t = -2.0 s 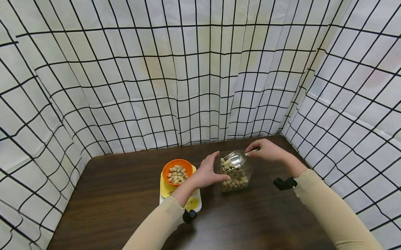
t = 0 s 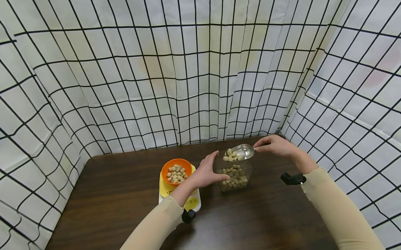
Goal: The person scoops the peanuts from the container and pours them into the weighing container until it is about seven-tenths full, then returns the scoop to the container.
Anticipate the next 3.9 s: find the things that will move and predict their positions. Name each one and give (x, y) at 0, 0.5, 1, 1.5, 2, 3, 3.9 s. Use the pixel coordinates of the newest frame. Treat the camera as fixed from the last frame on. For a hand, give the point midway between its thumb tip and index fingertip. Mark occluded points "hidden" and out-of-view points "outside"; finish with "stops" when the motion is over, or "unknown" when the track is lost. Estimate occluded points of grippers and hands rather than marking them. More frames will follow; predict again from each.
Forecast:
metal scoop: (242, 151) (234, 148) (215, 147) (200, 153) (193, 156) (210, 146) (233, 161)
scoopful of peanuts: (232, 156) (223, 152) (205, 150) (190, 157) (185, 163) hidden hidden
left hand: (216, 162) (202, 156) (168, 159) (164, 171) stops
right hand: (246, 148) (239, 144) (220, 144) (205, 149) (197, 150) (216, 140) (237, 152)

